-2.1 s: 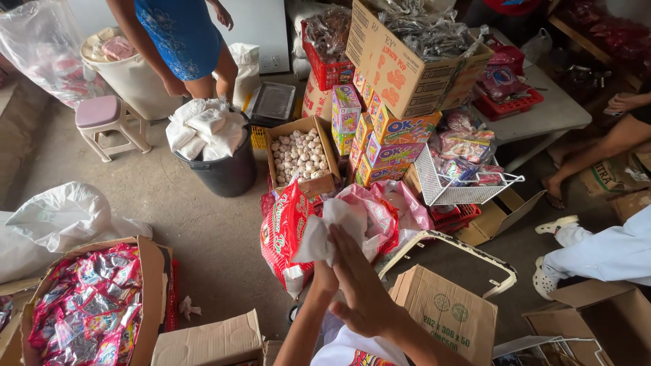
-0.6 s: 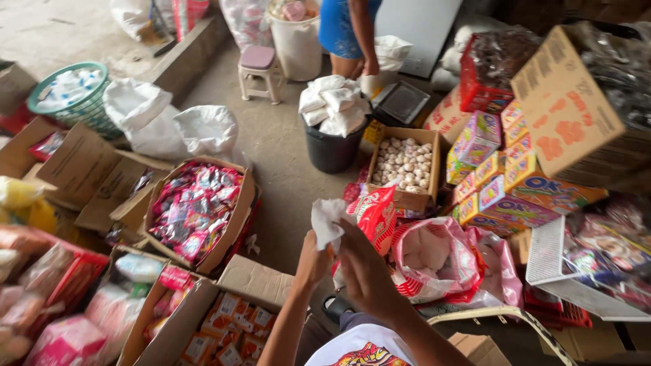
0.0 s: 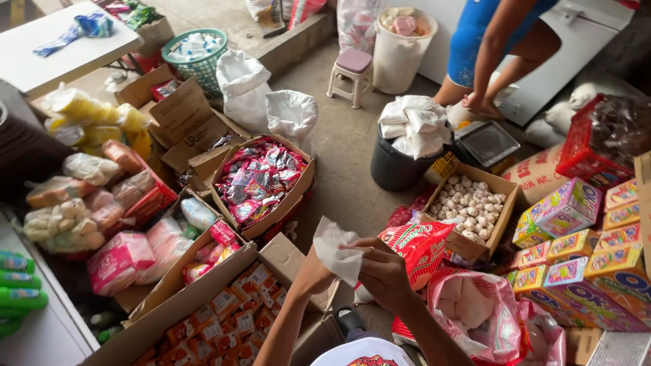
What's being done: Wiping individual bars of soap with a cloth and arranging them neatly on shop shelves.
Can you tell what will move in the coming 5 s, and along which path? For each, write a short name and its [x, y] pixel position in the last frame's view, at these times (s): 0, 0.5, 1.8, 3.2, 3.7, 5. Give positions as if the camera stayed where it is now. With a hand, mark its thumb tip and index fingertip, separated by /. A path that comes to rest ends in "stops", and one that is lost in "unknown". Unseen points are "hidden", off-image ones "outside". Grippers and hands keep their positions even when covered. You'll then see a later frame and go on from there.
white wiping cloth: [338, 250] [344, 247] [385, 228] [363, 229] [348, 246] [383, 252]
orange boxed soap bar: hidden [347, 272] [369, 245] [348, 255] hidden [369, 265]
left hand: [349, 265]/[350, 262] [340, 261]/[349, 250] [360, 245]/[356, 225] [337, 240]/[357, 232] [323, 240]/[352, 228] [363, 241]/[376, 237]
right hand: [350, 271]/[342, 259] [359, 261]/[356, 252] [382, 263]/[376, 256] [353, 297]/[358, 244] [363, 303]/[340, 260] [375, 292]/[371, 261]

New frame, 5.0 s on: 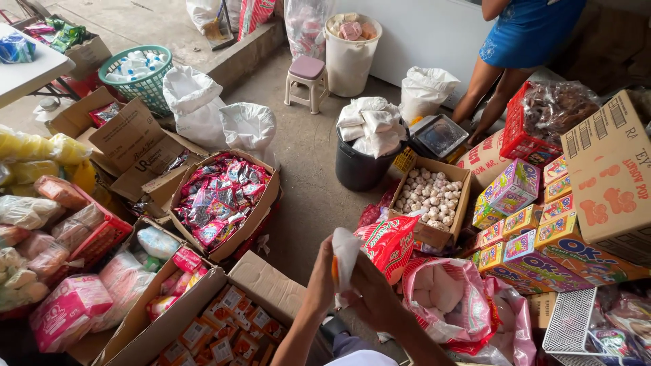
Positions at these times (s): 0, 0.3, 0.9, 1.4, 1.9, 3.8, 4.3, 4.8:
white wiping cloth: [346, 254] [348, 248] [309, 238] [237, 267] outside hidden hidden outside
orange boxed soap bar: [335, 269] [328, 262] hidden hidden outside hidden hidden hidden
left hand: [325, 247]/[340, 240] [318, 246]/[332, 230] [295, 243]/[306, 227] [215, 273]/[238, 246] outside unknown
right hand: [342, 295]/[335, 265] [340, 297]/[337, 255] [312, 287]/[302, 250] [252, 322]/[227, 294] outside unknown

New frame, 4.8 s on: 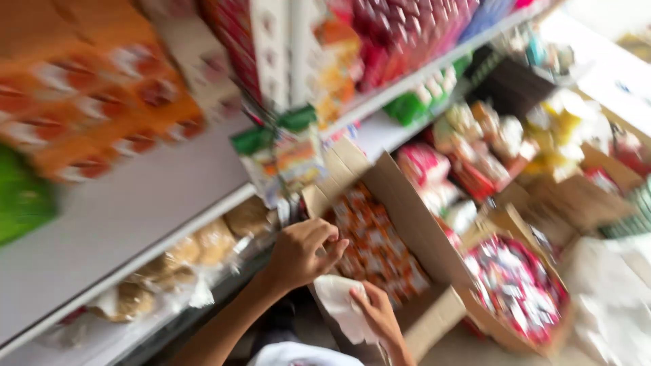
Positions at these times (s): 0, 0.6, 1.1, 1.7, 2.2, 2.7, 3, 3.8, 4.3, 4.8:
white wiping cloth: [344, 305] outside [417, 341] [442, 285] [494, 315] [547, 356] [526, 349] [534, 363] [538, 364] outside
orange boxed soap bar: hidden hidden hidden [413, 309] [450, 328] [509, 356] [506, 344] outside outside outside
left hand: [343, 240]/[331, 240] [378, 232]/[365, 222] [371, 266]/[370, 254] [411, 292]/[424, 291] [472, 296]/[489, 300] [518, 338]/[535, 334] [513, 333]/[529, 326] outside/[540, 356] outside/[532, 352] outside
right hand: [352, 292]/[350, 299] outside unknown

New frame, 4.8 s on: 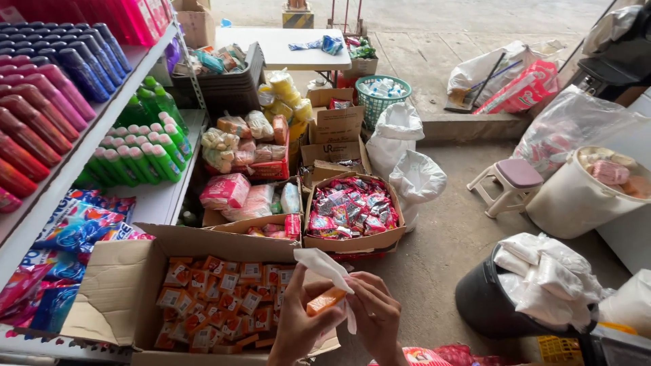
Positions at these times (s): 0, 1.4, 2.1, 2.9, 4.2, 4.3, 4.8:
white wiping cloth: [325, 268] [303, 271] [310, 278] [323, 284] [316, 290] [313, 292] [310, 269]
orange boxed soap bar: [325, 301] [290, 302] [296, 311] [314, 309] [305, 301] [302, 301] [297, 284]
left hand: [338, 309]/[326, 264] [256, 281]/[277, 275] [273, 276]/[288, 246] [302, 280]/[304, 255] [298, 274]/[310, 258] [294, 273]/[307, 257] [272, 278]/[287, 246]
right hand: [346, 296]/[343, 281] [308, 331]/[301, 299] [314, 347]/[297, 289] [331, 318]/[309, 288] [326, 308]/[301, 287] [323, 310]/[298, 288] [307, 300]/[299, 270]

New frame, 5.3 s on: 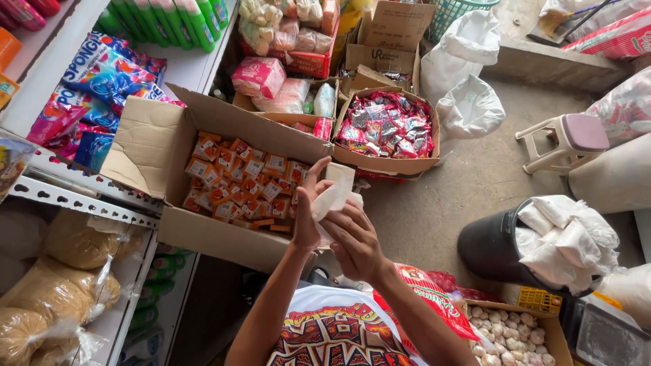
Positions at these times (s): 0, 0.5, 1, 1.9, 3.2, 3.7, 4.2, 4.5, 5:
white wiping cloth: [334, 197] [352, 190] [357, 203] [284, 213] hidden hidden [212, 254] [262, 250] [342, 285]
orange boxed soap bar: [328, 203] [323, 209] [335, 198] [254, 215] outside outside outside hidden hidden
left hand: [292, 192]/[327, 163] [292, 206]/[327, 164] [340, 213]/[339, 185] [261, 229]/[253, 204] outside outside outside [190, 228]/[179, 227] [289, 200]/[282, 211]
right hand: [335, 239]/[322, 218] [339, 242]/[321, 214] [349, 226]/[348, 205] [296, 218]/[278, 215] unknown

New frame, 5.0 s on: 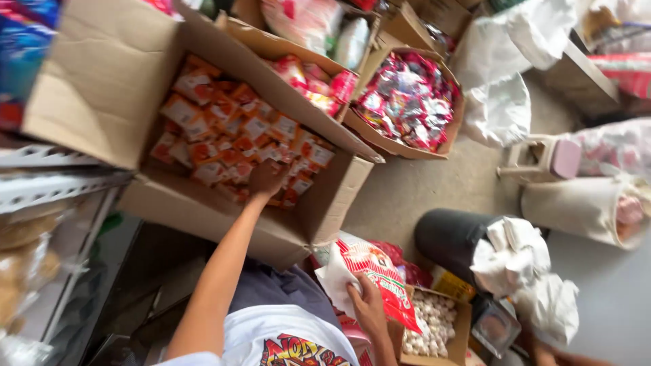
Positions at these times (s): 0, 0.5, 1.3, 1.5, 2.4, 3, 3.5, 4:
white wiping cloth: [336, 282] [349, 297] [403, 214] [438, 231] [461, 271] [423, 235] [422, 280] [426, 292]
orange boxed soap bar: hidden hidden hidden [380, 248] [404, 267] [429, 286] [395, 250] [399, 306]
left hand: [291, 166]/[280, 175] [302, 159]/[299, 168] [357, 201]/[377, 204] [387, 212]/[406, 217] [410, 226]/[423, 216] [428, 269]/[429, 255] [400, 275]/[403, 229] [407, 291]/[405, 275]
right hand: [347, 288]/[346, 277] [360, 297]/[358, 294] [374, 279]/[397, 232] [404, 286]/[428, 238] [418, 349]/[445, 289] [411, 288]/[403, 265] [396, 359]/[388, 291] [442, 339]/[420, 302]

